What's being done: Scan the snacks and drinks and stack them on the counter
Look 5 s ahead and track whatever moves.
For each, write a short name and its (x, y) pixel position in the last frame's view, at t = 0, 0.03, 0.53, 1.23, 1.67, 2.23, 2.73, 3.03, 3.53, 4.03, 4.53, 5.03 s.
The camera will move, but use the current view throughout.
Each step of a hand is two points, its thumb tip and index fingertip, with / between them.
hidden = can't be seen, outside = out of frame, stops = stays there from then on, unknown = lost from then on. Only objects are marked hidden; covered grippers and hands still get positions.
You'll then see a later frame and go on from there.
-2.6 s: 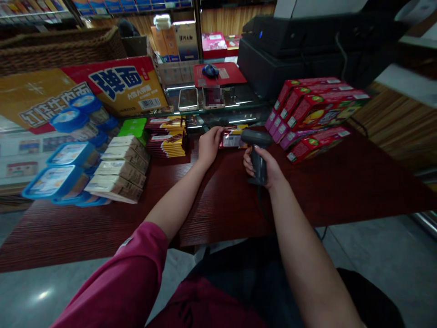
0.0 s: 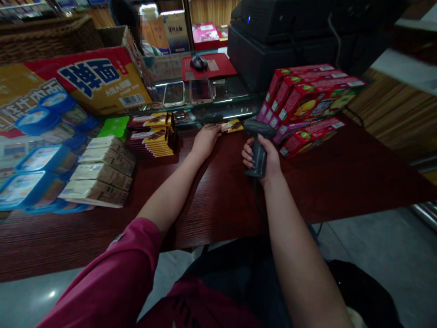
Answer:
black handheld barcode scanner: (259, 146) (259, 145) (243, 155) (251, 149) (252, 151) (253, 150) (291, 174) (361, 188) (351, 187) (264, 185) (262, 189) (262, 190)
brown and yellow snack packet: (231, 127) (232, 127) (225, 141) (219, 151) (155, 133) (150, 134) (148, 132) (148, 132) (148, 132) (148, 132) (148, 132) hidden
red biscuit box: (312, 138) (312, 138) (312, 138) (312, 138) (312, 138) (312, 138) (312, 138) (313, 138) (276, 147) (213, 158) (205, 153) (158, 157)
left hand: (220, 134)/(224, 129) (220, 133)/(224, 129) (213, 126)/(217, 126) (206, 149)/(210, 142) (136, 146)/(141, 138) (144, 154)/(146, 135) (243, 166)/(245, 146) (297, 156)/(288, 138) (256, 159)/(254, 146) (192, 169)/(194, 156) (191, 169)/(182, 147) (141, 175)/(133, 151)
right hand: (258, 131)/(251, 143) (257, 132)/(250, 143) (238, 146)/(234, 153) (251, 143)/(242, 151) (251, 142)/(243, 150) (252, 141)/(245, 148) (290, 169)/(276, 170) (376, 179)/(346, 177) (360, 179)/(337, 177) (259, 180)/(253, 183) (258, 182)/(248, 184) (257, 184)/(248, 187)

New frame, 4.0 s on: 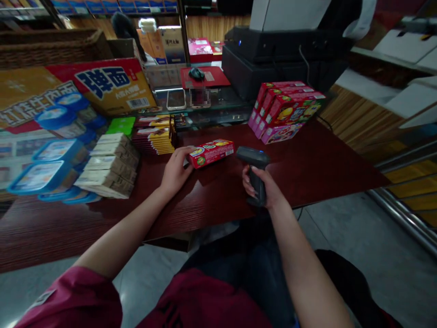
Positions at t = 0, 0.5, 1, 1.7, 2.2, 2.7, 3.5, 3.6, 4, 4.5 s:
black handheld barcode scanner: (255, 172) (253, 175) (253, 176) (253, 177) (287, 169) (301, 166) (288, 174) (281, 176) stops
red biscuit box: (212, 153) (205, 148) (163, 151) (152, 151) (151, 147) stops
red biscuit box: (297, 108) (297, 108) (297, 108) (297, 108) (297, 108) (295, 107) (231, 147) (229, 146) (231, 148) (222, 155)
left hand: (193, 163)/(195, 151) (192, 163)/(186, 143) (148, 167)/(143, 145) (152, 159)/(157, 143) (227, 170)/(233, 151) (284, 118)/(269, 102) (212, 153)/(218, 140) (208, 154)/(214, 143) (209, 156)/(216, 145) (206, 166)/(199, 147)
right hand: (250, 167)/(245, 172) (249, 169)/(242, 173) (249, 171)/(242, 175) (250, 172)/(242, 175) (285, 160)/(275, 162) (303, 157)/(292, 157) (288, 169)/(276, 171) (281, 170)/(270, 174) (282, 170)/(274, 174) (283, 170)/(273, 174)

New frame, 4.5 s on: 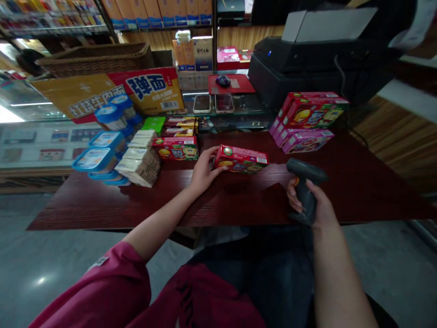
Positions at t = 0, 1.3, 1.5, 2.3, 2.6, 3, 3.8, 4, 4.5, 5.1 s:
black handheld barcode scanner: (305, 187) (300, 187) (298, 185) (319, 173) (328, 167) (328, 166) (303, 185) (275, 191) (265, 201) (253, 188)
red biscuit box: (241, 159) (176, 154) stops
red biscuit box: (316, 113) (316, 113) (316, 113) (316, 113) (316, 113) (317, 111) (246, 153) (225, 170) (220, 170) (189, 156)
pink snack box: (308, 141) (308, 141) (308, 141) (307, 139) (308, 138) (314, 159) stops
left hand: (224, 167)/(219, 148) (182, 169)/(193, 154) (180, 169)/(192, 156) (290, 151)/(291, 134) (296, 127)/(287, 115) (303, 120)/(287, 110) (224, 158)/(229, 145) (204, 173)/(206, 163) (196, 177)/(200, 166) (171, 170)/(156, 152)
right hand: (304, 181)/(293, 185) (298, 181)/(289, 185) (296, 179)/(287, 184) (323, 162)/(311, 167) (333, 157)/(317, 160) (333, 157)/(320, 160) (303, 180)/(291, 182) (272, 188)/(264, 189) (260, 196)/(254, 199) (251, 181)/(245, 185)

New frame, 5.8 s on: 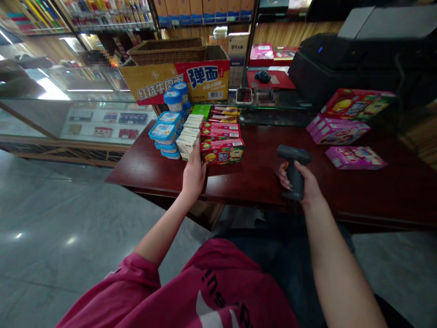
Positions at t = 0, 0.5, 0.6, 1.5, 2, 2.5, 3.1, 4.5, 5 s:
black handheld barcode scanner: (294, 169) (294, 168) (293, 169) (325, 168) (391, 180) (391, 178) (394, 185) (316, 155) (314, 147)
pink snack box: (356, 158) (356, 158) (356, 158) (356, 158) (356, 157) (357, 155) (356, 152) (278, 136) (271, 128)
left hand: (205, 162)/(201, 143) (224, 163)/(225, 156) (232, 165)/(239, 159) (259, 173)/(278, 175) (340, 171)/(348, 145) (344, 166)/(349, 148) (348, 168)/(352, 150) (261, 136)/(261, 135) (255, 119)/(254, 119)
right hand: (292, 161)/(284, 167) (292, 162)/(284, 167) (291, 162)/(283, 167) (328, 161)/(316, 166) (405, 169)/(381, 172) (399, 169)/(380, 171) (404, 174)/(382, 176) (315, 147)/(305, 154) (317, 139)/(304, 146)

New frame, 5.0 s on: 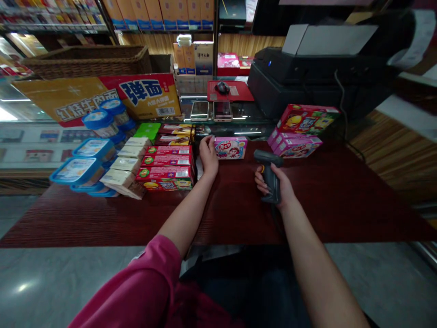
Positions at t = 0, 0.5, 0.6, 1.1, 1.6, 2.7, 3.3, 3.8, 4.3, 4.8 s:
black handheld barcode scanner: (270, 173) (271, 173) (273, 174) (277, 173) (276, 174) (316, 174) (312, 181) (297, 185) stops
pink snack box: (229, 148) (228, 146) (229, 145) (223, 146) (211, 138) (211, 132) stops
pink snack box: (299, 147) (299, 147) (299, 147) (299, 147) (299, 147) (299, 144) (268, 158) (250, 158) (236, 152) (219, 142)
left hand: (211, 139)/(212, 137) (219, 145)/(218, 136) (221, 145)/(220, 134) (242, 147)/(246, 137) (226, 140)/(232, 132) (289, 155)/(294, 135) (249, 164)/(259, 152) (231, 167)/(241, 156) (223, 157)/(221, 143) (216, 153)/(223, 135)
right hand: (270, 164)/(261, 171) (272, 165)/(263, 171) (273, 166)/(264, 171) (279, 164)/(270, 170) (278, 166)/(268, 170) (323, 166)/(309, 170) (318, 174)/(303, 178) (294, 178)/(287, 183) stops

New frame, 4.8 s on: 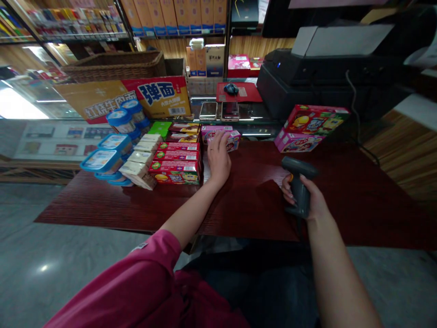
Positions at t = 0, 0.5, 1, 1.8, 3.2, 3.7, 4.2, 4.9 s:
black handheld barcode scanner: (299, 183) (299, 182) (304, 182) (336, 184) (302, 184) stops
red biscuit box: (316, 120) (316, 120) (316, 120) (325, 118) (256, 152) (230, 149) (230, 150) (187, 206)
pink snack box: (225, 140) (217, 139) stops
left hand: (222, 150)/(230, 133) (227, 142)/(234, 134) (230, 144)/(238, 131) (301, 125)/(298, 111) (240, 160)/(239, 147) (217, 155)/(210, 140) (230, 155)/(234, 137) (191, 209)/(194, 188)
right hand: (298, 176)/(289, 180) (297, 175)/(288, 181) (306, 174)/(295, 178) (349, 174)/(329, 176) (301, 172)/(293, 180) (299, 173)/(292, 180) (300, 174)/(291, 181) (298, 177)/(290, 183)

